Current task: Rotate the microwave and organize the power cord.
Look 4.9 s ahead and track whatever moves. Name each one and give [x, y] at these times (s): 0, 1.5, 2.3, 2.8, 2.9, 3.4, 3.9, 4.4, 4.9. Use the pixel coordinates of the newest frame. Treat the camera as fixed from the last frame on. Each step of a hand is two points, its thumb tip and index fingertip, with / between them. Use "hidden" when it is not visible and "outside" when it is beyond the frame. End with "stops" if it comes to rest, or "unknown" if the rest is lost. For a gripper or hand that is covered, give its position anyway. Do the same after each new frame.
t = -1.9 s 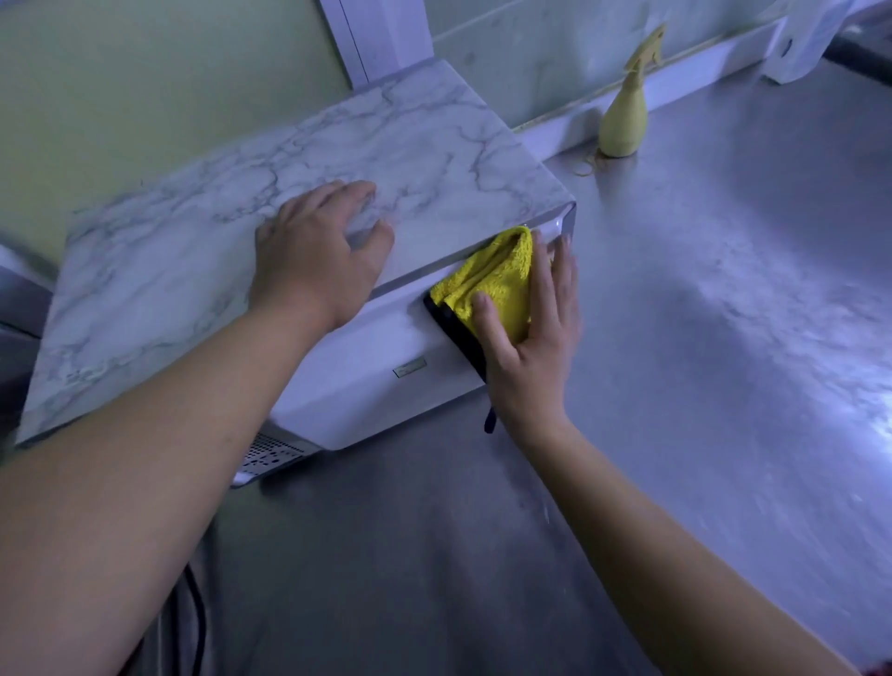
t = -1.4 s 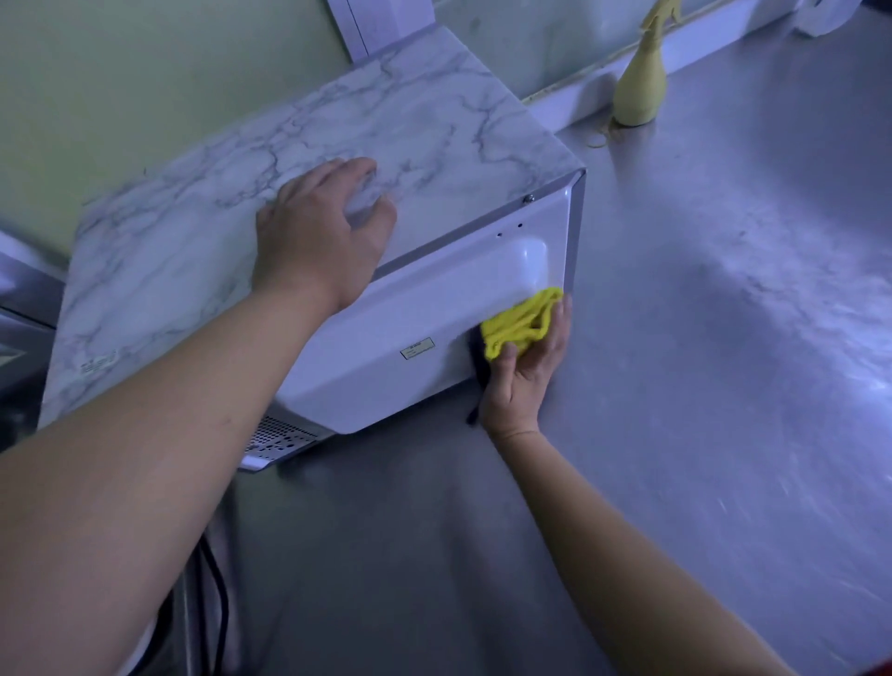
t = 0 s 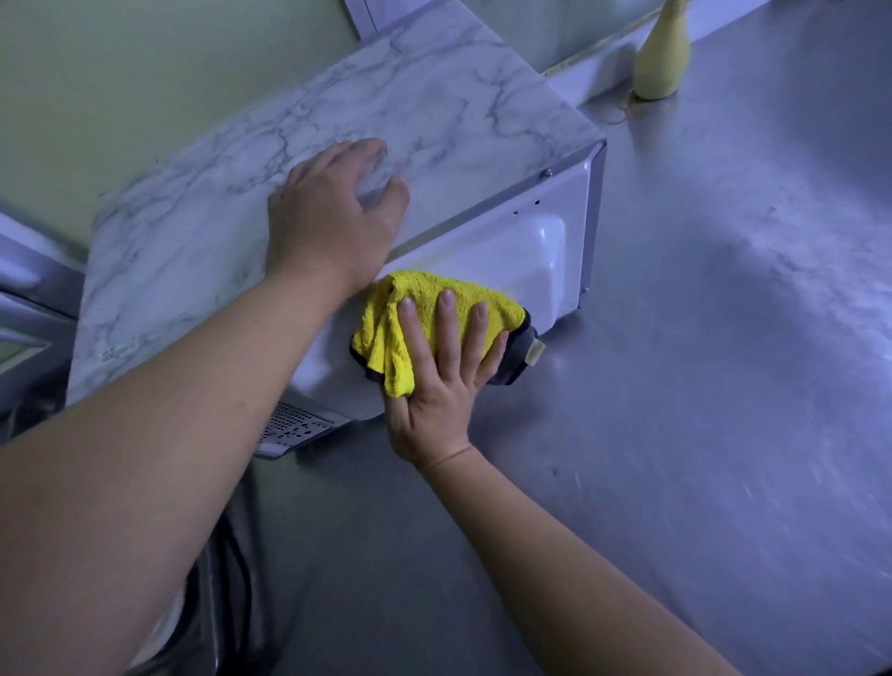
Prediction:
yellow cloth with black trim: [439, 328] [367, 362] [502, 319] [427, 390] [404, 415] [426, 490] [460, 571] outside outside
left hand: [394, 175]/[380, 144] [387, 177]/[384, 145] [387, 175]/[381, 145] [384, 170]/[382, 146] [383, 171]/[382, 147] [387, 177]/[385, 156] [358, 270]/[380, 230] outside/[480, 611] outside
right hand: [395, 366]/[412, 293] [311, 432]/[295, 352] [450, 352]/[470, 292] [439, 355]/[438, 370] [428, 371]/[392, 383] [455, 440]/[416, 450] [449, 564]/[438, 531] outside outside

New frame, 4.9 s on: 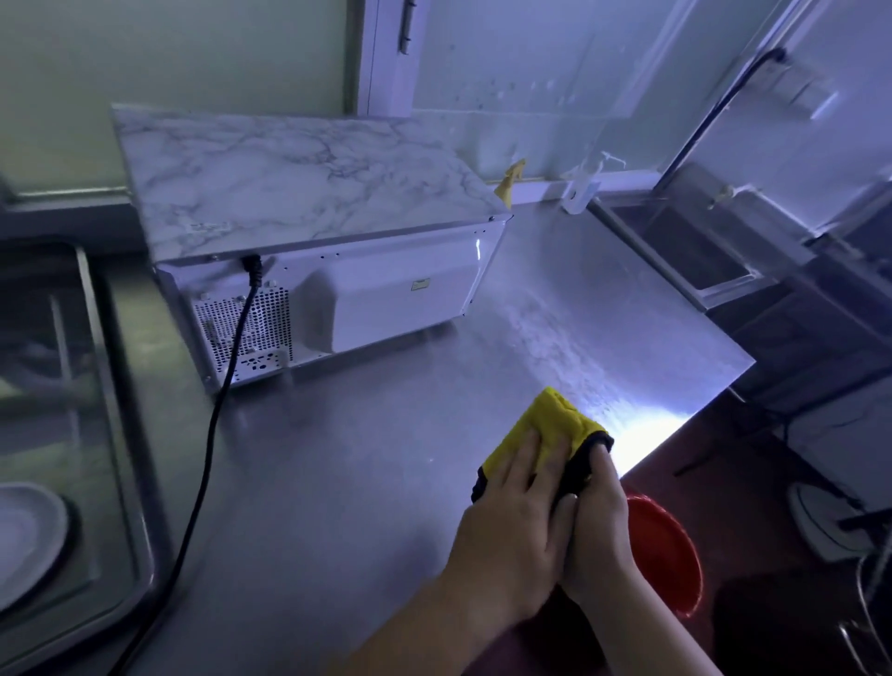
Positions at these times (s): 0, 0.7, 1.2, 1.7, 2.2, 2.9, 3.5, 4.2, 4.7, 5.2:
yellow cloth with black trim: [544, 443] [502, 471] [473, 479] [465, 456] [513, 267] [350, 292] [327, 393] [450, 277] [270, 368] [425, 329]
left hand: [574, 491]/[572, 424] [503, 504]/[450, 408] [457, 465]/[468, 445] [454, 458]/[480, 426] [242, 193]/[213, 173] [244, 189]/[218, 163] stops
right hand: [591, 442]/[528, 441] [500, 432]/[471, 439] [474, 437]/[491, 427] [462, 407]/[432, 417] [511, 225]/[511, 239] [308, 314]/[331, 267] [291, 425]/[287, 380] [432, 263]/[464, 254] [287, 341]/[287, 331] [451, 299]/[431, 308]

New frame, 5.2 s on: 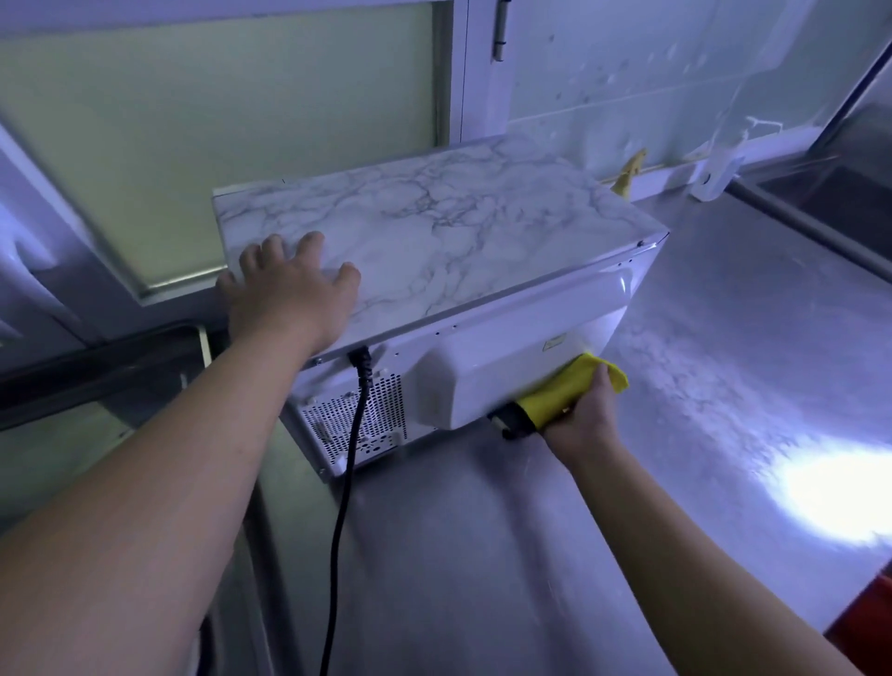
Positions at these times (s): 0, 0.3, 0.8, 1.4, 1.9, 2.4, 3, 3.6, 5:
yellow cloth with black trim: [560, 393] [432, 448] [477, 423] [406, 405] [402, 499] [378, 424] [384, 475] [356, 444] [346, 499]
right hand: [593, 354]/[564, 364] [462, 414]/[440, 413] [519, 407]/[471, 399] [358, 459]/[392, 378] [396, 501]/[390, 454] [360, 454]/[369, 403] [366, 519]/[353, 471] [350, 476]/[335, 445] [372, 471]/[365, 463]

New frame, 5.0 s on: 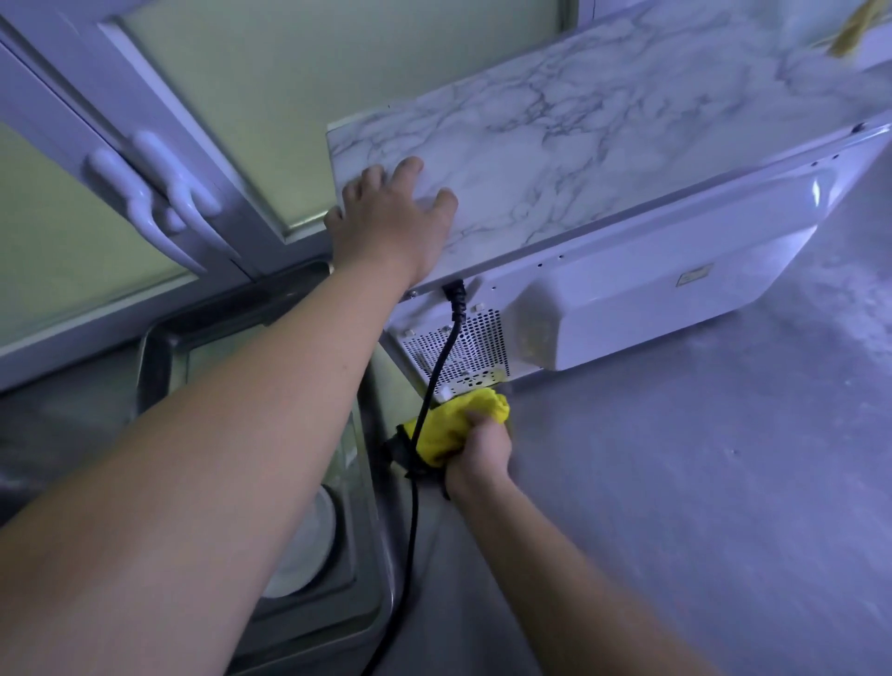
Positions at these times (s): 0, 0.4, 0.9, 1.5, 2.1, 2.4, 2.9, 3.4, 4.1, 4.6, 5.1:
yellow cloth with black trim: [449, 426] [534, 515] outside outside outside outside outside outside outside outside outside
left hand: [439, 191]/[416, 165] [439, 192]/[412, 174] [581, 230]/[572, 190] outside outside outside outside outside outside [858, 657]/[794, 612] [839, 665]/[829, 663]
right hand: [473, 404]/[468, 396] [554, 501]/[536, 479] outside outside outside outside outside outside outside outside outside

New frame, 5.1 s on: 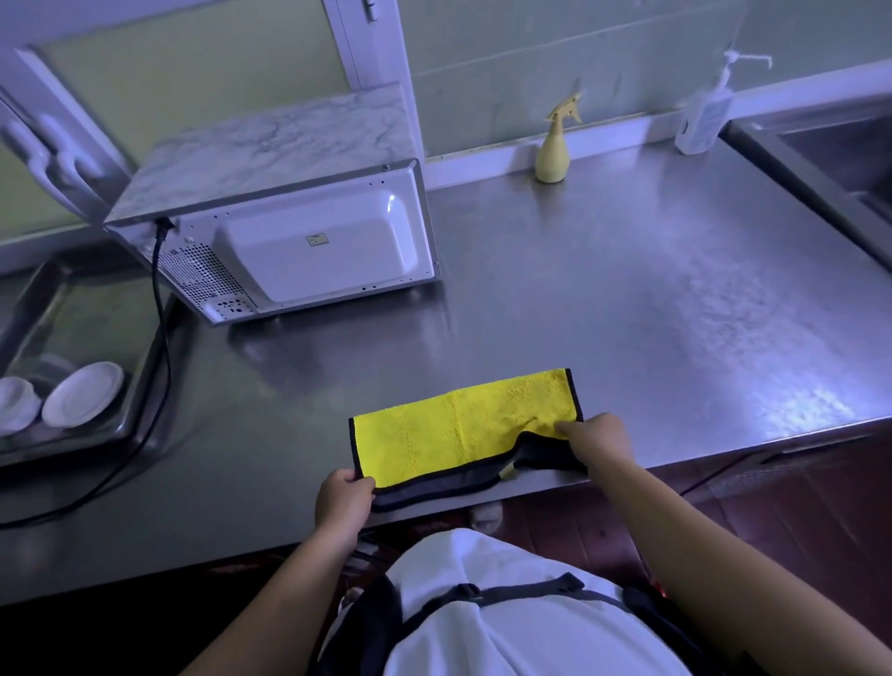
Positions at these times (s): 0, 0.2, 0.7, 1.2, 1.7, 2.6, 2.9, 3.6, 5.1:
microwave with marble-patterned top: [282, 209] [282, 209] [282, 209] [282, 209] [282, 209] [282, 209] [282, 209] [282, 209] [324, 230]
yellow cloth with black trim: [467, 436] [464, 438] [473, 438] [474, 442] [471, 440] [455, 416] [500, 408] [511, 410] [511, 410]
left hand: [367, 484]/[366, 485] [368, 487]/[366, 491] [361, 483]/[358, 478] [360, 488]/[342, 479] [381, 455]/[360, 462] [450, 404]/[455, 354] [443, 387]/[454, 352] [171, 211]/[139, 203] [204, 186]/[179, 175]
right hand: [555, 426]/[578, 438] [569, 435]/[577, 437] [595, 422]/[600, 419] [597, 444]/[608, 438] [564, 413]/[579, 415] [431, 385]/[438, 370] [529, 385]/[510, 371] [408, 207]/[419, 190] [362, 106]/[392, 107]

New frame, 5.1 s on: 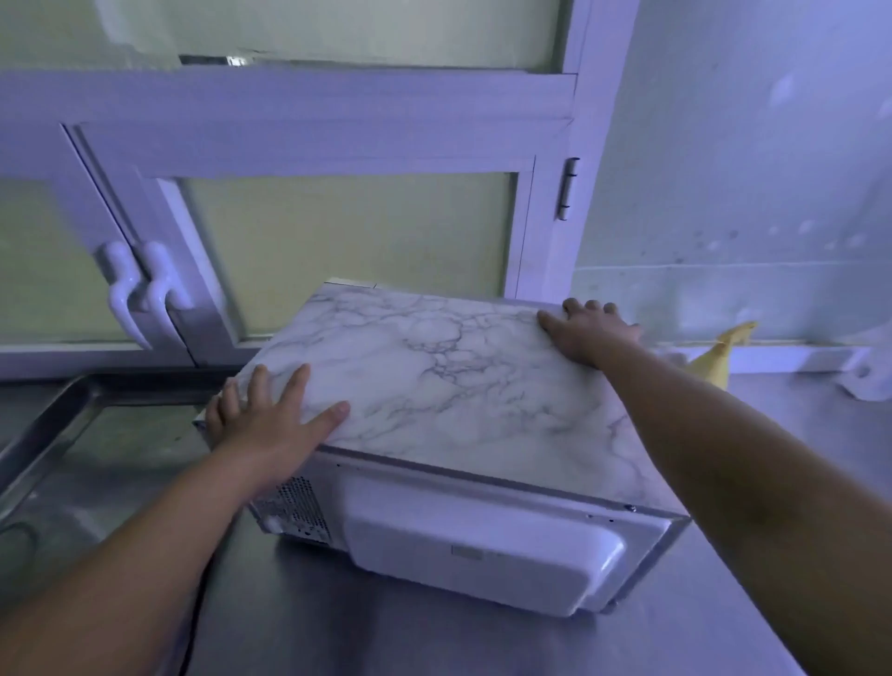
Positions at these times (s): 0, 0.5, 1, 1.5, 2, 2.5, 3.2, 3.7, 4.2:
microwave with marble-patterned top: [453, 439] [462, 518] [435, 591] [413, 634] [427, 600] [412, 511] stops
left hand: [348, 402]/[305, 362] [335, 388]/[335, 354] [358, 401]/[348, 365] outside outside outside/[228, 593] outside outside outside
right hand: [547, 314]/[570, 312] [641, 477]/[694, 455] outside outside outside [543, 642]/[597, 573] outside outside outside

